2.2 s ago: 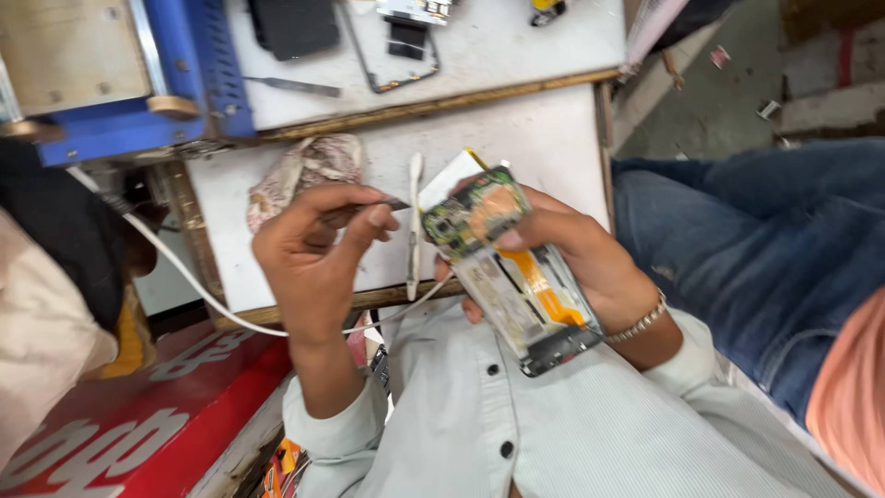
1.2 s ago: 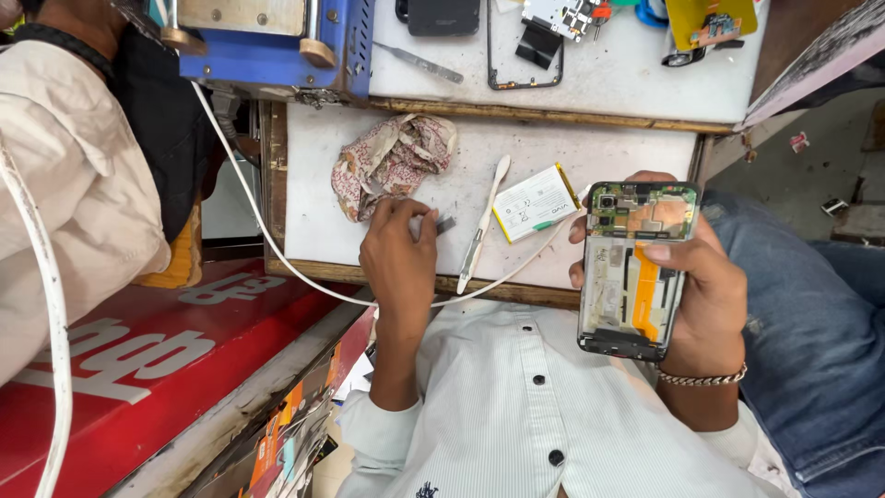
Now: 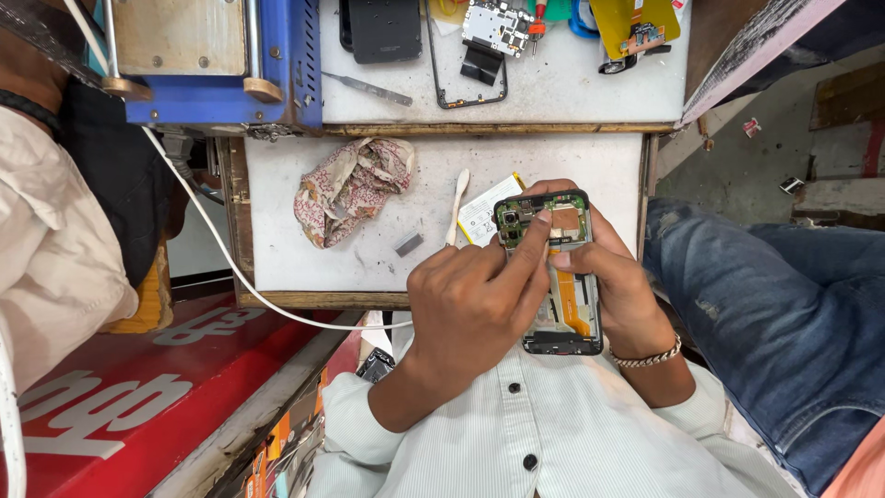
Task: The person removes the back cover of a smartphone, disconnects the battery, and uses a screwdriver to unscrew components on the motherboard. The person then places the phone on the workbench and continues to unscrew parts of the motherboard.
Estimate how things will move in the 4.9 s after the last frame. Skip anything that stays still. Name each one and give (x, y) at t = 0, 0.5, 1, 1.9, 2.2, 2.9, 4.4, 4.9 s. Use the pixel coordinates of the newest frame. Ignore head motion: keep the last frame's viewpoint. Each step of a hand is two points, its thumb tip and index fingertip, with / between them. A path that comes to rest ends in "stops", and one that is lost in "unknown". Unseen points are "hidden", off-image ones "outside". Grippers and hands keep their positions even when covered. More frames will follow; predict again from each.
opened smartphone with exposed motherboard: (556, 273) (554, 273) (587, 253) (648, 278) (649, 287) (602, 307) (593, 309) (600, 358)
red screwdriver with orange collar: (539, 11) (539, 11) (539, 11) hidden hidden (552, 288) (601, 332) (540, 322)
left hand: (537, 258)/(545, 216) (435, 240)/(437, 221) (358, 219)/(342, 194) outside outside (529, 304)/(470, 265) (586, 371)/(600, 371) (548, 321)/(388, 288)
right hand: (566, 260)/(531, 197) (585, 265)/(529, 196) (607, 238)/(580, 166) (675, 261)/(656, 187) (679, 282)/(650, 196) (715, 243)/(588, 214) (694, 271)/(583, 232) (736, 288)/(598, 246)

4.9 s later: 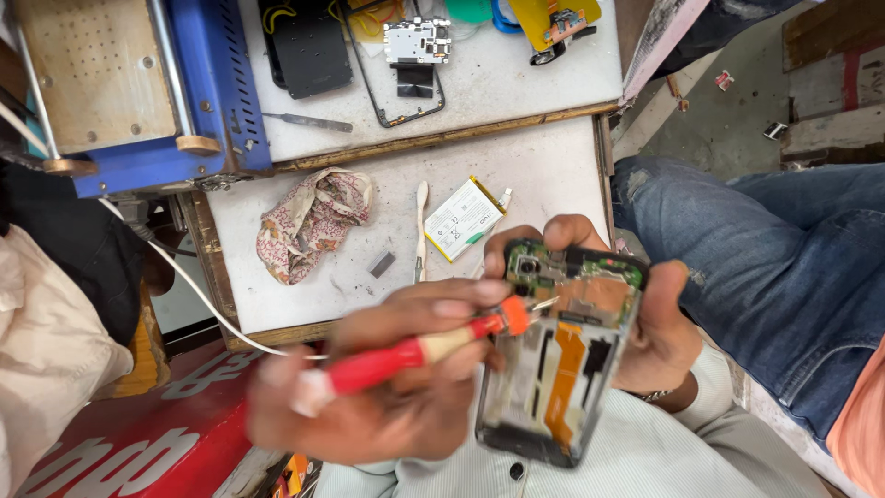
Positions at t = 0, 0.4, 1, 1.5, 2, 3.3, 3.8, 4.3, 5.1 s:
opened smartphone with exposed motherboard: (560, 354) (584, 397) (591, 407) (591, 411) (588, 373) (548, 351) (546, 364) (545, 365) (545, 350)
red screwdriver with orange collar: (422, 351) (401, 340) (404, 350) (405, 353) (385, 314) (490, 41) stops
left hand: (479, 333)/(291, 334) (411, 353)/(288, 251) (402, 364)/(283, 256) (410, 365)/(280, 258) (398, 323)/(268, 233) (457, 286)/(465, 252) (444, 318)/(455, 268) (496, 384)/(501, 304) (527, 392)/(547, 288)
right hand: (679, 262)/(543, 240) (749, 335)/(565, 293) (713, 334)/(542, 301) (699, 328)/(535, 302) (747, 299)/(587, 268) (687, 262)/(550, 247) (678, 274)/(543, 259) (665, 292)/(538, 269) (654, 279)/(531, 260)

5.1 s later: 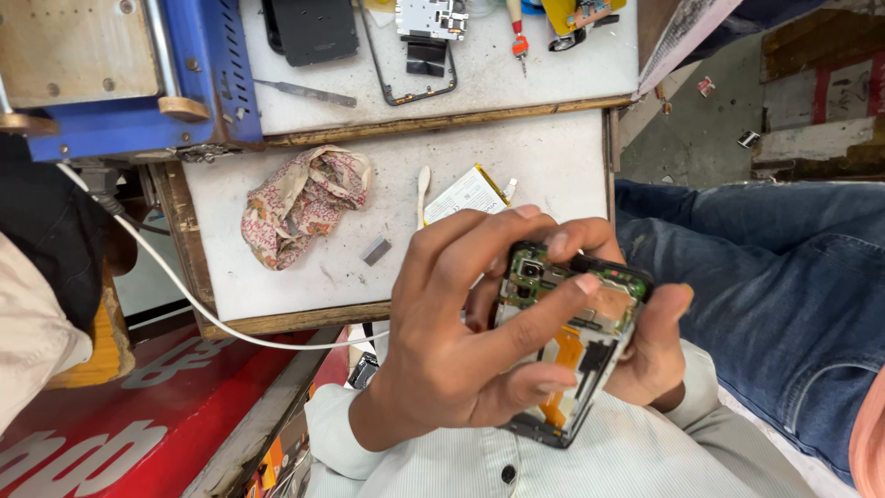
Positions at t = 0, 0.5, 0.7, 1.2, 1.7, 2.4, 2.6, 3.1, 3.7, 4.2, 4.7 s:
opened smartphone with exposed motherboard: (570, 346) (565, 345) (566, 342) (570, 331) (545, 293) (694, 241) (678, 246) (600, 287) (554, 326) stops
green and yellow screwdriver: hidden hidden hidden (628, 216) (628, 216) (628, 216) (569, 225) (470, 224) hidden hidden hidden
left hand: (577, 391)/(585, 284) (520, 389)/(543, 281) (475, 379)/(509, 283) (460, 344)/(492, 280) (540, 308)/(548, 260) (516, 243)/(551, 217) (542, 239)/(560, 216) (460, 230)/(387, 152) (505, 306)/(413, 307) (505, 308)/(398, 306) (544, 303)/(488, 325)
right hand: (690, 278)/(555, 255) (687, 254)/(543, 255) (687, 251)/(549, 248) (696, 239)/(558, 232) (648, 201)/(532, 191) (815, 203)/(741, 170) (798, 193)/(719, 164) (713, 200)/(596, 187) (648, 226)/(529, 228) (643, 234)/(524, 236) (646, 239)/(519, 229)

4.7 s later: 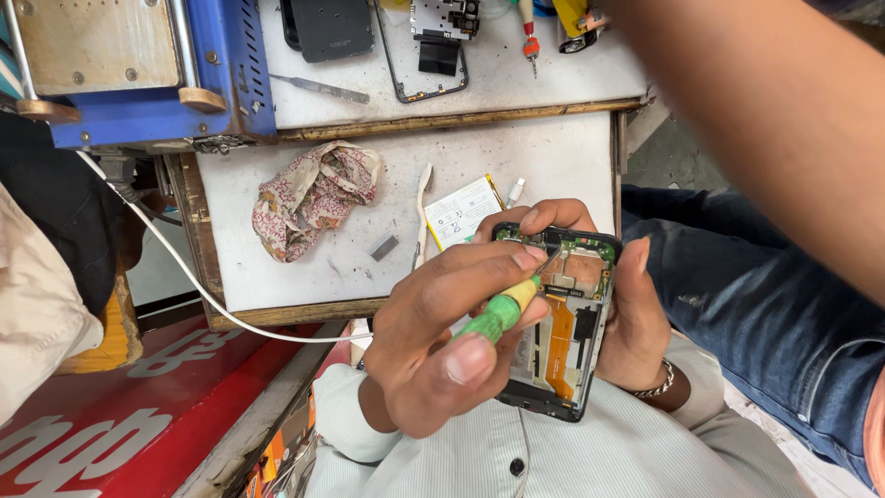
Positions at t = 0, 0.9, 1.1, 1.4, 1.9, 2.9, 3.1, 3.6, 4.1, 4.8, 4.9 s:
opened smartphone with exposed motherboard: (556, 322) (544, 327) (545, 327) (546, 325) (559, 327) (547, 386) (547, 383) (545, 375) (542, 362) stops
green and yellow screwdriver: (509, 306) hidden hidden hidden (542, 330) (469, 370) (482, 357) (499, 354) (520, 336) hidden hidden
left hand: (554, 296)/(503, 310) (538, 297)/(495, 318) (508, 349)/(506, 340) (540, 314)/(496, 319) (547, 351)/(534, 292) (516, 431)/(462, 359) (532, 417)/(481, 342) (538, 411)/(497, 337) (555, 378)/(502, 322) (545, 350)/(506, 300) (549, 337)/(494, 312)
right hand: (653, 238)/(527, 227) (627, 234)/(520, 233) (632, 238)/(522, 237) (632, 249)/(518, 238) (654, 246)/(533, 239) (650, 279)/(516, 301) (655, 279)/(514, 297) (650, 278)/(508, 291) (641, 287)/(502, 279) (646, 270)/(505, 270) (645, 265)/(506, 266)

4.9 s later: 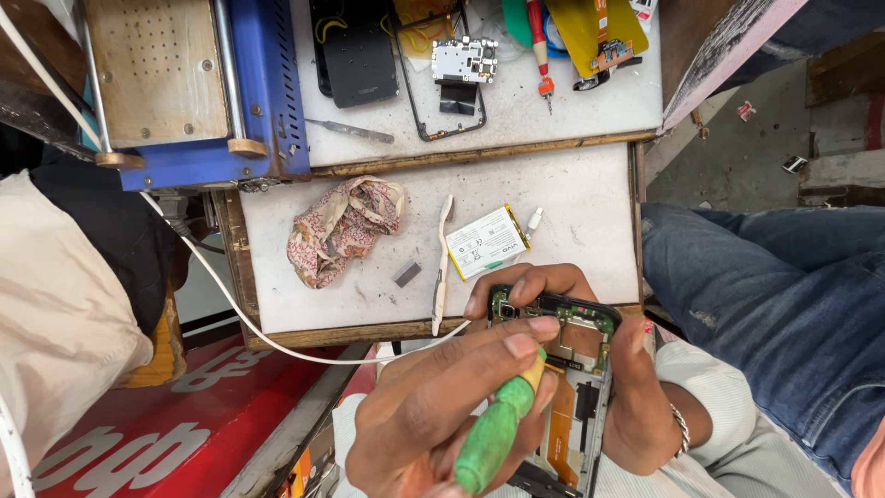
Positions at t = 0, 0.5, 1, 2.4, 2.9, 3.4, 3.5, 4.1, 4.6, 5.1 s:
opened smartphone with exposed motherboard: (555, 394) (555, 393) (556, 395) (553, 387) (562, 386) (567, 388) (567, 388) (567, 385) (579, 404) (583, 417)
green and yellow screwdriver: (514, 398) (512, 404) (492, 386) (527, 360) (517, 383) (516, 379) (518, 389) (522, 378) (494, 385) (495, 417)
left hand: (556, 378)/(498, 358) (499, 427)/(505, 336) (537, 383)/(486, 339) (566, 340)/(502, 385) (556, 347)/(472, 401) (569, 344)/(517, 377) (564, 366)/(522, 414) (577, 353)/(506, 396) (506, 392)/(447, 317) (543, 387)/(511, 350)
right hand: (654, 307)/(519, 302) (649, 303)/(516, 299) (657, 316)/(524, 298) (640, 284)/(512, 274) (664, 290)/(529, 285) (669, 298)/(532, 289) (673, 301)/(529, 291) (669, 300)/(531, 284) (689, 303)/(541, 304) (697, 313)/(544, 323)

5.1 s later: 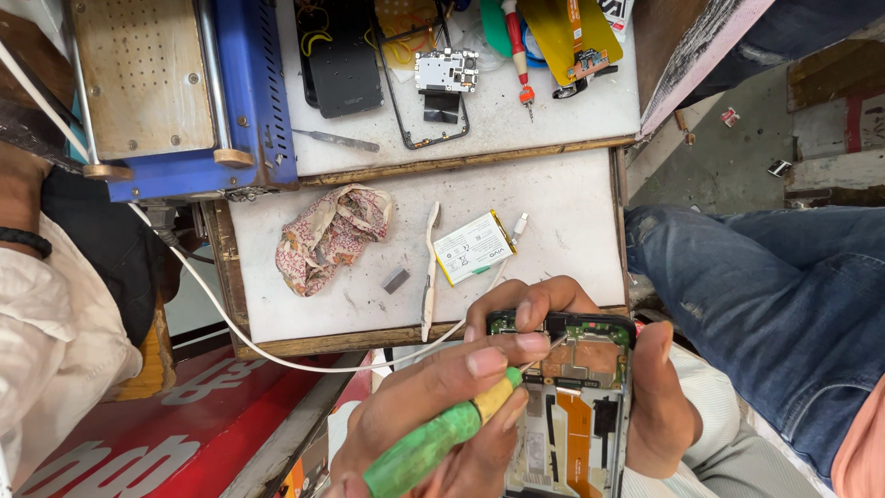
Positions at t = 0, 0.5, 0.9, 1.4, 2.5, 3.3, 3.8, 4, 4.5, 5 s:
opened smartphone with exposed motherboard: (560, 416) (559, 419) (557, 419) (552, 418) (559, 402) (556, 397) (559, 401) (561, 401) (555, 401) (551, 405)
green and yellow screwdriver: (467, 416) (464, 420) (461, 422) (466, 436) (504, 426) (515, 403) (460, 416) (468, 409) (481, 410) (473, 413)
left hand: (516, 386)/(482, 350) (509, 392)/(474, 349) (518, 398)/(475, 363) (518, 407)/(481, 368) (518, 454)/(521, 358) (544, 411)/(526, 341) (479, 419)/(468, 363) (527, 398)/(485, 354) (541, 383)/(451, 375) (543, 386)/(446, 370)
right hand: (667, 311)/(522, 325) (664, 314)/(515, 334) (665, 317)/(516, 329) (665, 324)/(515, 330) (672, 328)/(527, 313) (661, 316)/(522, 306) (659, 297)/(520, 307) (662, 298)/(521, 307) (652, 301)/(512, 308) (648, 302)/(510, 316)

